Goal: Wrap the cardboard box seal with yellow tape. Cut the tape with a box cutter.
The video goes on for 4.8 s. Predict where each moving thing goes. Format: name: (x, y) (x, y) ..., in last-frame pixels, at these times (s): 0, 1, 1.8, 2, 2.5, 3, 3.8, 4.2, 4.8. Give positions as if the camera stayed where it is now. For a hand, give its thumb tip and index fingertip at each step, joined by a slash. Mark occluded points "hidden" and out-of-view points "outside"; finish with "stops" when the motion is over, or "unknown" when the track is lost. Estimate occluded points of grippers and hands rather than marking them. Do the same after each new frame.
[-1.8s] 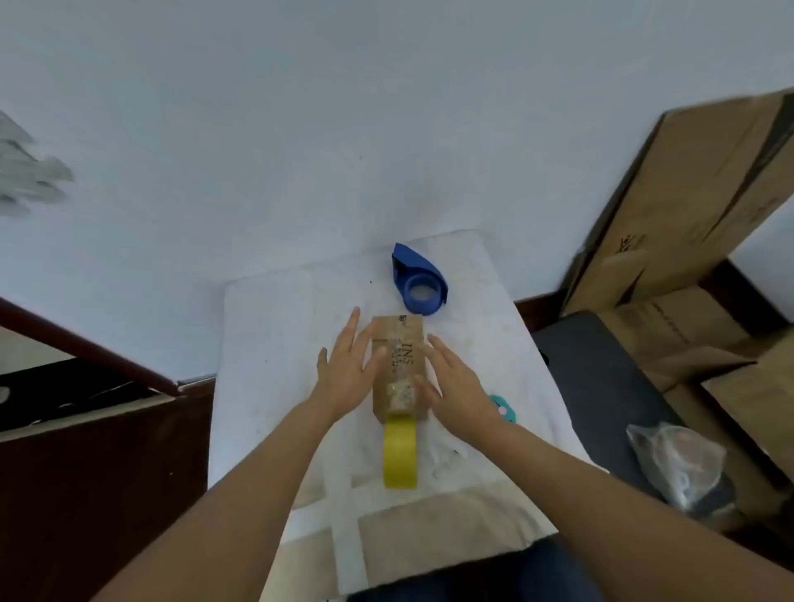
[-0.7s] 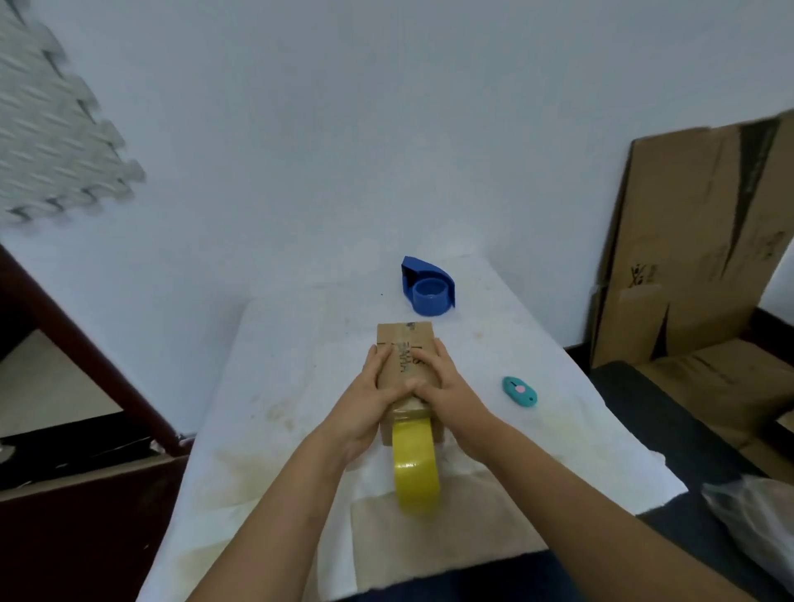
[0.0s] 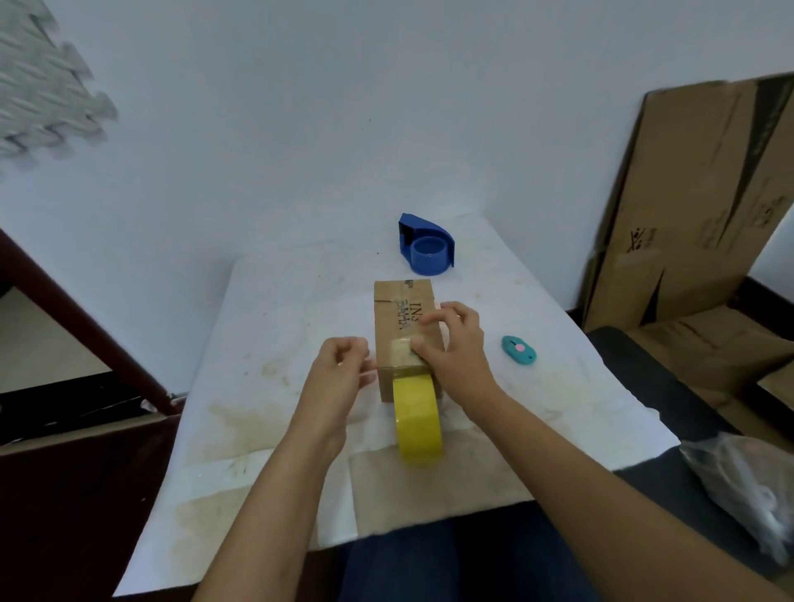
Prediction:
yellow tape roll: (418, 420) (418, 427) (417, 453) (414, 456) (423, 453) (410, 465) (406, 449) stops
left hand: (361, 338)/(370, 345) (416, 380)/(441, 403) (421, 394)/(428, 426) (419, 398)/(425, 411) (415, 396)/(427, 406) (414, 408)/(424, 419) (409, 390)/(415, 410) (402, 386)/(412, 402) (403, 387)/(418, 398)
right hand: (415, 339)/(418, 321) (408, 352)/(397, 352) (410, 351)/(398, 352) (407, 351)/(398, 352) (394, 365)/(398, 357) (395, 370)/(399, 356) (396, 379)/(404, 352) (396, 378)/(399, 349) (508, 344)/(519, 343)

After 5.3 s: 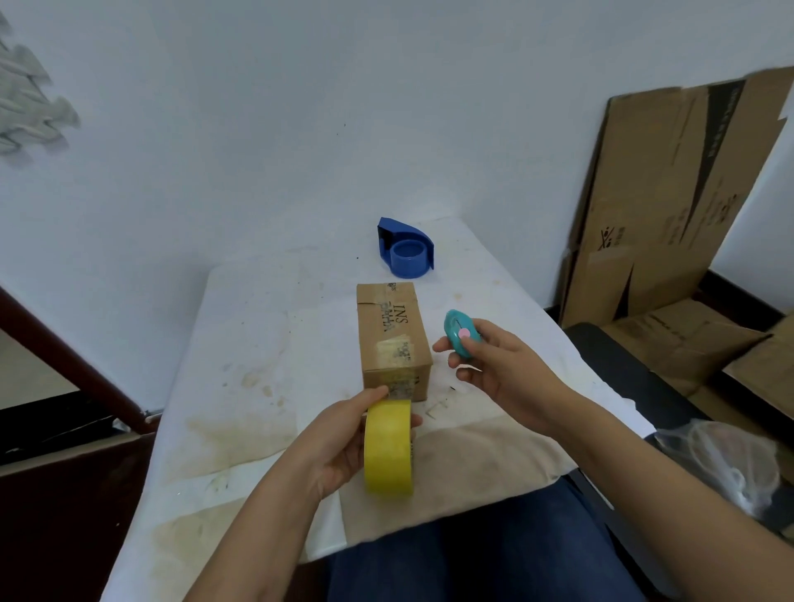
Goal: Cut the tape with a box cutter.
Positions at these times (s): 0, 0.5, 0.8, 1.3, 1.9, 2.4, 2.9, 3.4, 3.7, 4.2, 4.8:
yellow tape roll: (388, 447) (389, 451) (386, 449) (384, 455) (385, 455) (383, 456) (379, 457) (354, 455) (375, 444) (499, 383) (524, 369)
small teal box cutter: (462, 334) (436, 339) (405, 363) (400, 382) (394, 390) (397, 390) (402, 394) (405, 368) (484, 352) (539, 355) (528, 330)
left hand: (389, 389)/(401, 401) (387, 390)/(404, 402) (387, 393)/(406, 399) (390, 398)/(404, 405) (389, 400)/(403, 406) (388, 397)/(402, 408) (388, 402)/(403, 410) (354, 406)/(371, 407) (381, 400)/(395, 401) (490, 357)/(502, 348) (434, 348)/(458, 335)
right hand: (462, 332)/(444, 325) (429, 331)/(433, 354) (397, 362)/(410, 366) (398, 379)/(405, 374) (391, 391)/(401, 384) (399, 388)/(395, 381) (407, 391)/(400, 380) (392, 368)/(401, 369) (485, 347)/(471, 348) (502, 365)/(522, 341) (514, 350)/(522, 326)

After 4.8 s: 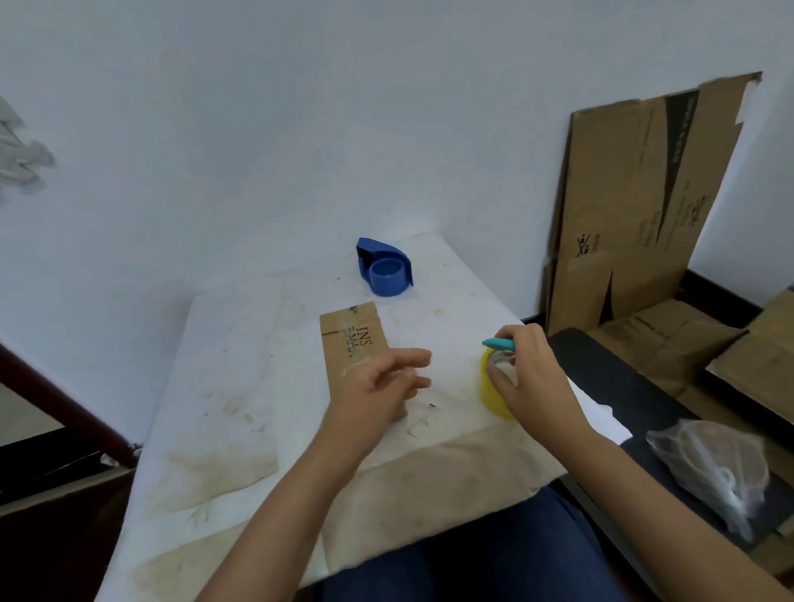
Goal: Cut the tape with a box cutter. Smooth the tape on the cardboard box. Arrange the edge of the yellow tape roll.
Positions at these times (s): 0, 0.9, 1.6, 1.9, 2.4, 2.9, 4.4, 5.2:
yellow tape roll: (499, 382) (510, 385) (510, 385) (510, 385) (509, 383) (513, 380) (478, 420) (470, 418)
small teal box cutter: (499, 344) (411, 349) (406, 351) (438, 350) (530, 370) (522, 378) (505, 390) (514, 377)
left hand: (406, 367)/(428, 354) (386, 393)/(368, 377) (375, 422)/(371, 378) (376, 405)/(368, 372) (448, 383)/(462, 336) (462, 388)/(473, 377) (464, 370)/(472, 369) (470, 392)/(464, 346)
right hand: (488, 364)/(494, 340) (395, 369)/(381, 367) (381, 408)/(377, 358) (414, 393)/(405, 348) (497, 397)/(501, 380) (496, 399)/(495, 388) (470, 388)/(470, 385) (479, 378)/(480, 379)

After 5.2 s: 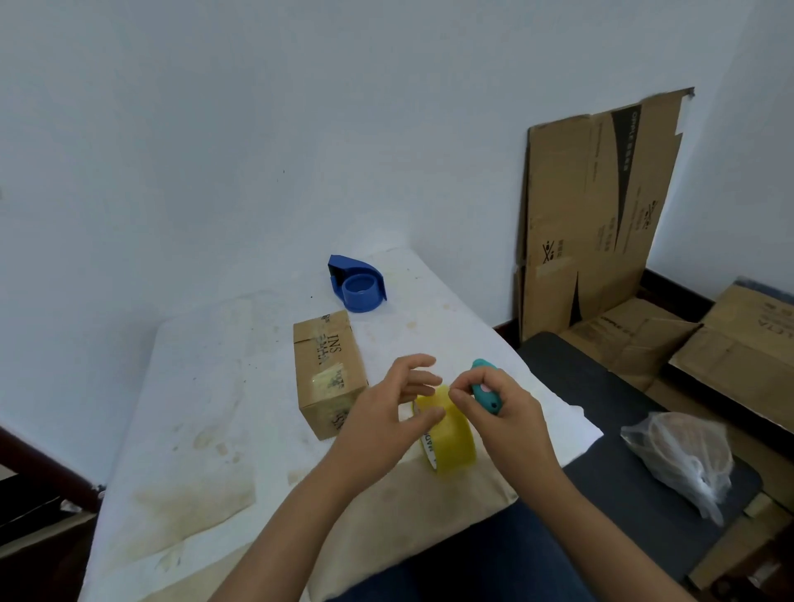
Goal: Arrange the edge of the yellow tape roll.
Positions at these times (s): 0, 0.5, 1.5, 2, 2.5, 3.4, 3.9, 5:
yellow tape roll: (445, 431) (445, 435) (446, 435) (448, 438) (449, 437) (445, 427) (448, 429) (428, 374)
small teal box cutter: (486, 386) (488, 376) (478, 375) (477, 368) (500, 364) (473, 393) (478, 399) (443, 336)
left hand: (445, 404)/(437, 359) (435, 400)/(429, 376) (428, 400)/(433, 390) (427, 400)/(433, 393) (428, 399)/(431, 399) (432, 402)/(425, 383) (432, 408)/(430, 392) (355, 415)/(372, 408)
right hand: (453, 390)/(454, 390) (454, 391)/(457, 366) (444, 395)/(437, 387) (446, 397)/(441, 389) (447, 387)/(456, 383) (451, 403)/(444, 414) (450, 401)/(448, 419) (449, 343)/(439, 329)

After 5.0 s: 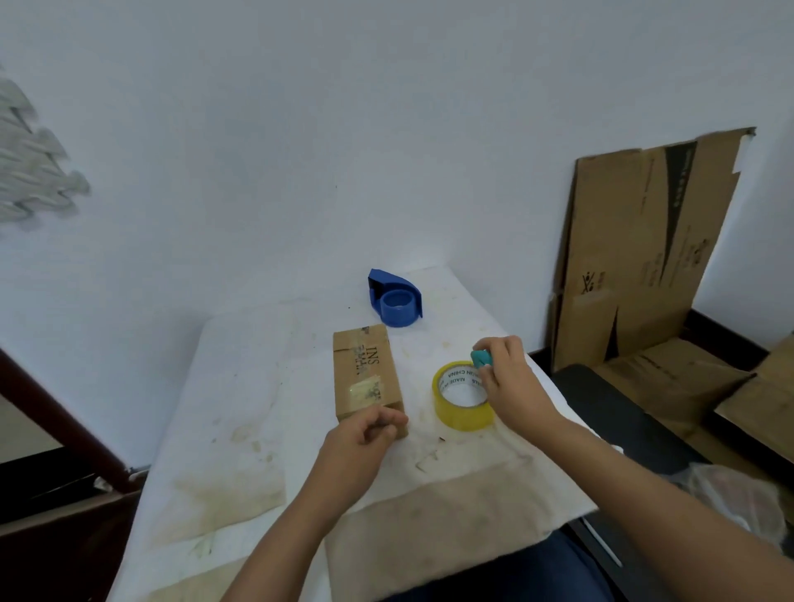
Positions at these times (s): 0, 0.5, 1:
small teal box cutter: (481, 359) (455, 392) (459, 397)
right hand: (487, 366)/(477, 352) (464, 388)/(456, 384) (470, 380)/(458, 381)

